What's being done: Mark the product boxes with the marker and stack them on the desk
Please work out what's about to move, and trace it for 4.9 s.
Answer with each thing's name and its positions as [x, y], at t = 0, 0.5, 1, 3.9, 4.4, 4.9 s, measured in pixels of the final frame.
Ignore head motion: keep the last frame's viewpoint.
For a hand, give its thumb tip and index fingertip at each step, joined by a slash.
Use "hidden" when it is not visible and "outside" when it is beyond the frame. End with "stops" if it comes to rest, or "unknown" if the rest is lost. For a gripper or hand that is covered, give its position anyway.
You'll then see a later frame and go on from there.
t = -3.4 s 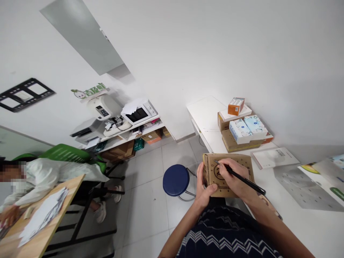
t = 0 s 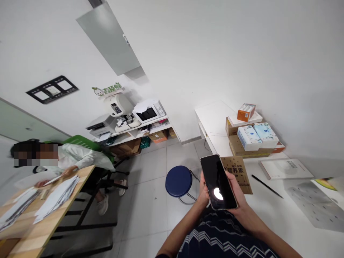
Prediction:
brown printed cardboard box: hidden hidden [213, 165] [254, 170] [276, 167] [299, 165]
smartphone in picture case: hidden [217, 181] [226, 178] [266, 211] stops
white power bank box: [286, 169] [286, 169] [286, 169] [311, 244] [308, 232] [305, 221]

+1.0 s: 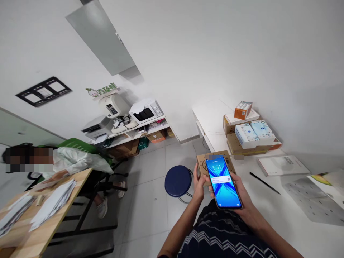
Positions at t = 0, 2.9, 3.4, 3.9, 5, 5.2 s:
brown printed cardboard box: [211, 164] [251, 168] [273, 165] [295, 161] stops
smartphone in picture case: [223, 182] [264, 208] stops
white power bank box: [283, 166] [307, 239] [305, 228] [302, 217] [208, 158] [207, 156]
left hand: [204, 174]/[197, 164] [234, 160]/[238, 165] unknown
right hand: [226, 171]/[212, 174] [328, 249]/[301, 235] unknown

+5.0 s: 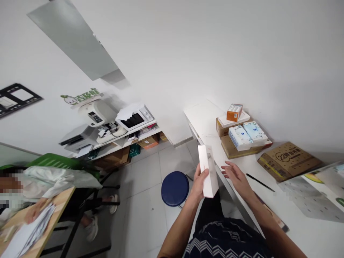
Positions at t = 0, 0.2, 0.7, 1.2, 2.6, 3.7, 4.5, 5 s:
black marker pen: [260, 182] [260, 182] [260, 182] [254, 181] [246, 177] [267, 193] [253, 196] [253, 192]
white power bank box: [208, 171] [207, 168] [211, 165] [202, 158] [214, 177] [215, 187] [214, 201] [209, 190]
left hand: [208, 169]/[206, 161] [214, 175]/[201, 160] [197, 173]/[197, 169] [195, 164]/[191, 160] [201, 186]/[189, 173] [179, 188]/[188, 184] [181, 198]/[179, 195] [195, 194]/[176, 183]
right hand: [226, 168]/[224, 163] [213, 173]/[213, 164] [214, 167]/[216, 164] [258, 185]/[255, 182] [232, 175]/[235, 170] [243, 197]/[247, 188] [234, 198]/[232, 182] [230, 193]/[230, 178]

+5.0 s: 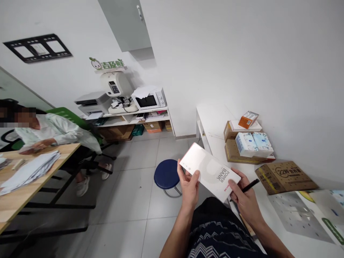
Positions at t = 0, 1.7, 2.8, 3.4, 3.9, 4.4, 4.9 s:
black marker pen: [247, 188] [275, 172] [280, 187] [278, 182] [269, 185] [277, 196] [309, 181]
white power bank box: [210, 172] [219, 164] [237, 173] [243, 175] [244, 178] [245, 179] [229, 168]
left hand: [198, 169]/[180, 160] [207, 174]/[203, 165] [220, 183]/[213, 171] [223, 185]/[218, 172] [224, 188]/[219, 175] [226, 190]/[220, 176] [217, 178]/[211, 169]
right hand: [229, 178]/[230, 169] [311, 168]/[267, 170] [236, 182]/[230, 178] [235, 180]/[232, 181] [234, 184]/[230, 185] [234, 186]/[231, 188] [271, 174]/[267, 177]

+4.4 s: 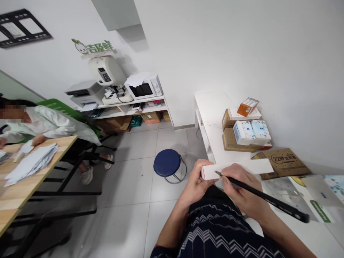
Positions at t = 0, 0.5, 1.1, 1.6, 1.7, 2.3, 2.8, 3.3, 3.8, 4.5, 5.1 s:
black marker pen: [262, 195] [303, 172] [247, 179] stops
smartphone in picture case: [239, 198] [239, 198] [239, 198] [236, 188] [235, 188] [234, 186] hidden hidden [243, 201] [233, 183] [232, 162]
white power bank box: [237, 168] [222, 158] [219, 152] [215, 148] [214, 147] [204, 143] [204, 144] [205, 141] [214, 146] [216, 145] [218, 143]
left hand: [217, 179]/[212, 166] [209, 167]/[204, 159] [207, 161]/[201, 153] [204, 157]/[197, 151] [203, 156]/[197, 150] [195, 152]/[190, 147] [195, 153]/[188, 147] [193, 152]/[188, 145] [198, 158]/[194, 149] [200, 157]/[195, 149] [201, 155]/[197, 146]
right hand: [225, 175]/[221, 178] [264, 163]/[259, 166] [250, 185]/[249, 184] [236, 200]/[237, 193] [236, 200]/[238, 192] [239, 184]/[235, 183] [231, 170]/[210, 178] [219, 164]/[200, 173] [219, 163]/[201, 167] [219, 163]/[201, 167] [221, 158]/[202, 163]

